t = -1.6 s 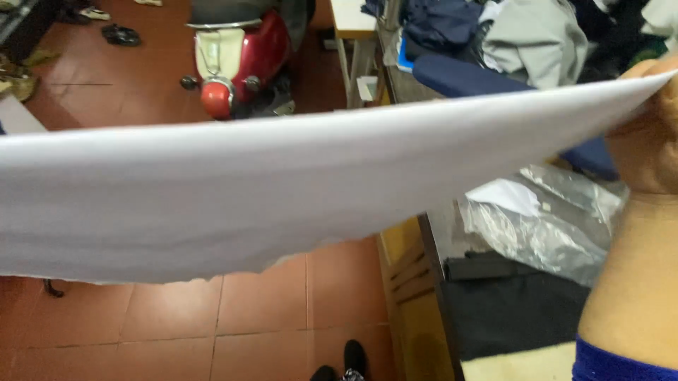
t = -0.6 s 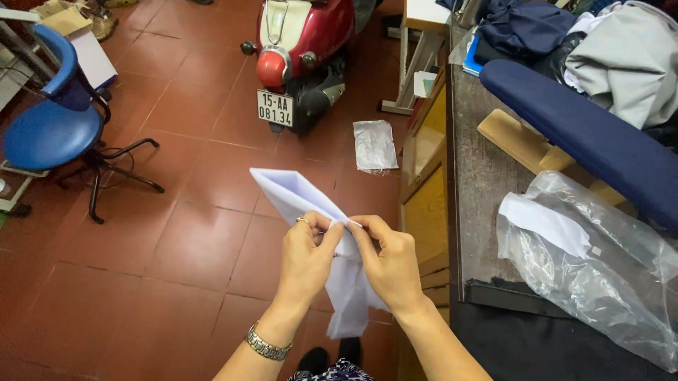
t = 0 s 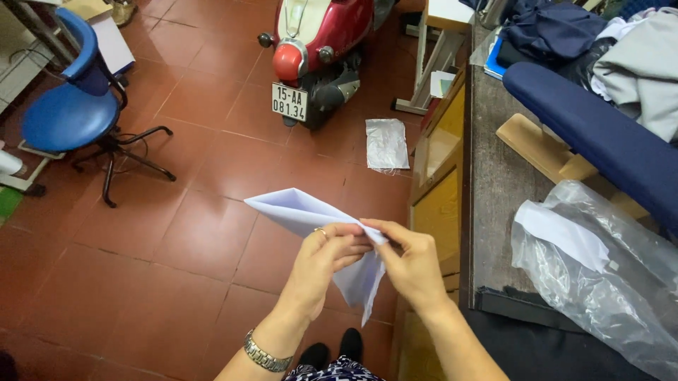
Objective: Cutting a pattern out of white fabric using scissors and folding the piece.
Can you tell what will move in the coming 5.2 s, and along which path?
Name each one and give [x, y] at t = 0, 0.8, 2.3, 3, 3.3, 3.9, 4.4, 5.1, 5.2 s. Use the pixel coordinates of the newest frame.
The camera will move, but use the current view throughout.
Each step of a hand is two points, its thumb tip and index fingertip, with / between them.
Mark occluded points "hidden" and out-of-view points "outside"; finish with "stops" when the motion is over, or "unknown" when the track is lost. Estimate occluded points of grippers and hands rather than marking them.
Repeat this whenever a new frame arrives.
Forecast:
large white fabric piece: [337, 238] [366, 256] [360, 210] [408, 231] [393, 238] [371, 222] [384, 222] stops
left hand: [353, 235]/[365, 232] [348, 326]/[353, 295] [252, 172]/[264, 161] [357, 214]/[388, 225] [359, 201]/[371, 202] [357, 181]/[371, 175] [371, 180]/[383, 172] [404, 182]/[382, 169] [401, 184]/[378, 165]
right hand: [371, 237]/[360, 222] [401, 215]/[389, 208] [451, 184]/[450, 181] [447, 188]/[444, 183] [457, 204]/[453, 198] [391, 229]/[386, 224] [406, 211]/[401, 206] [398, 213]/[390, 206] [402, 211]/[394, 203]

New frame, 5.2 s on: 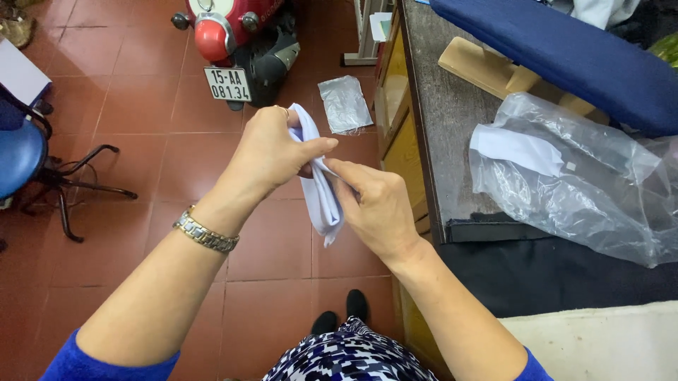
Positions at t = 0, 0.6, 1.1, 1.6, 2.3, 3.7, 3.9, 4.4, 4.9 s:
large white fabric piece: [320, 184] [309, 180] [317, 208] [323, 212] [343, 193] [670, 349] [561, 371] outside outside
left hand: [328, 145]/[304, 131] [310, 157]/[312, 138] [309, 174]/[325, 172] [284, 216]/[275, 213] [326, 179]/[333, 171] [399, 242]/[387, 240] [465, 257]/[457, 247] outside/[655, 366] [507, 310]/[513, 297]
right hand: [333, 173]/[323, 166] [309, 194]/[306, 182] [334, 171]/[321, 137] [352, 176]/[337, 146] [392, 173]/[377, 126] outside outside outside outside

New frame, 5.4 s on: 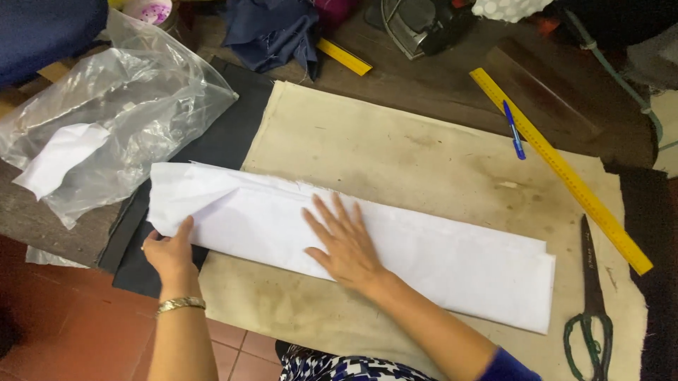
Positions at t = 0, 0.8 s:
large white fabric piece: [355, 243] [415, 239]
left hand: [190, 218]/[155, 235] [458, 288]/[455, 238]
right hand: [306, 249]/[304, 212] [553, 262]/[499, 252]

